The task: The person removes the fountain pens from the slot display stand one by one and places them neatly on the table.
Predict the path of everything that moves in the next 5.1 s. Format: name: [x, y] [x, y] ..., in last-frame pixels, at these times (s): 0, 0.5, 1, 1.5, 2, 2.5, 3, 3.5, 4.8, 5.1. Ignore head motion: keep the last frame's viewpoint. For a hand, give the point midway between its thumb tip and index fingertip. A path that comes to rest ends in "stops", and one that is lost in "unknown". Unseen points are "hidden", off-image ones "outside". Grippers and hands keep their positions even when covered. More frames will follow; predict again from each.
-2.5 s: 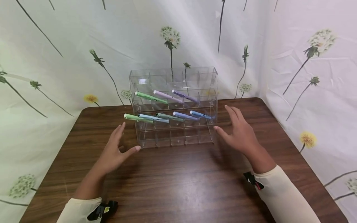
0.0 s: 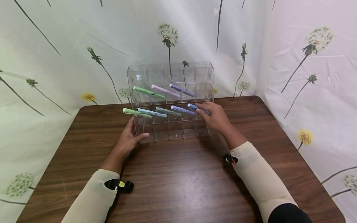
blue fountain pen: [199, 109] [198, 106] [199, 105] [199, 104] [195, 102] [183, 122] [172, 138] [163, 153] [162, 162] [162, 162]
right hand: [188, 107] [186, 105] [188, 105] [188, 104] [186, 106] [174, 115] [162, 126] [153, 141] [150, 151] [150, 151]

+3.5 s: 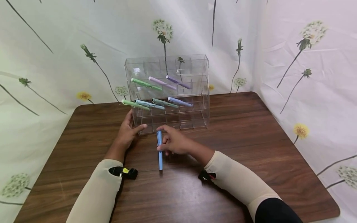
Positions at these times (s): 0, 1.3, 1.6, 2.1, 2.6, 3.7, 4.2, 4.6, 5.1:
blue fountain pen: [160, 151] [159, 159] stops
right hand: [150, 139] [147, 149] [147, 149] [147, 148] [152, 142] [167, 117] [172, 104] [171, 101] [169, 101]

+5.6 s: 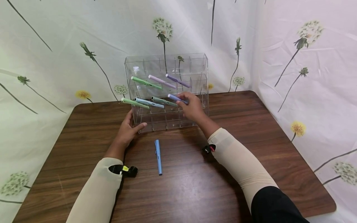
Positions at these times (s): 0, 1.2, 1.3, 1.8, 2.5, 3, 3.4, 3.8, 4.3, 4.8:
periwinkle fountain pen: [178, 99] [175, 92] [174, 93] [175, 112] [167, 136] [165, 150] [164, 155] stops
right hand: [170, 100] [168, 93] [167, 94] [167, 100] [158, 125] [157, 139] [155, 143] [155, 144] stops

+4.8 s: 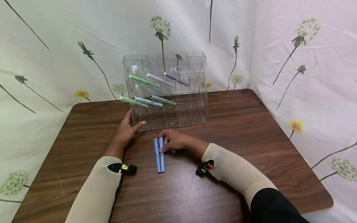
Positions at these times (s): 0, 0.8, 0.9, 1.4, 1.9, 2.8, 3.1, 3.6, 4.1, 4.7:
sage green fountain pen: [163, 100] [163, 100] [163, 100] [163, 100] [163, 100] [161, 100] [161, 99] [162, 97] [164, 89] [164, 90]
right hand: [153, 145] [152, 145] [152, 144] [154, 134] [153, 113] [153, 100] [153, 99] [154, 97] [156, 92] [157, 93]

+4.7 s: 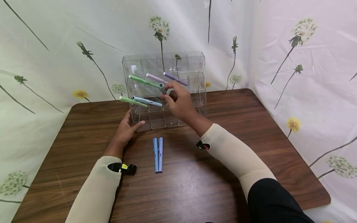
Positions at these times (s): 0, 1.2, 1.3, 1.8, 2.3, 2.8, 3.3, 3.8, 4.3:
sage green fountain pen: [163, 90] [171, 127] [170, 132] [169, 146] [167, 152] stops
right hand: [156, 93] [161, 116] [160, 120] [160, 134] [158, 140] [157, 142] [156, 143] [156, 140] [154, 125]

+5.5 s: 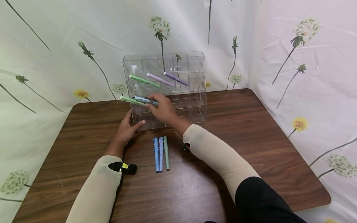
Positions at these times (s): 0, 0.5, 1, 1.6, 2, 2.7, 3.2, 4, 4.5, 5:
pale sky-blue fountain pen: [147, 100] [146, 101] [147, 97] [144, 96] [147, 97] [170, 114] [173, 136] [173, 150] [171, 153] [171, 153]
right hand: [139, 101] [138, 100] [139, 99] [137, 96] [140, 97] [161, 115] [162, 123] [162, 139] [161, 142] [160, 142]

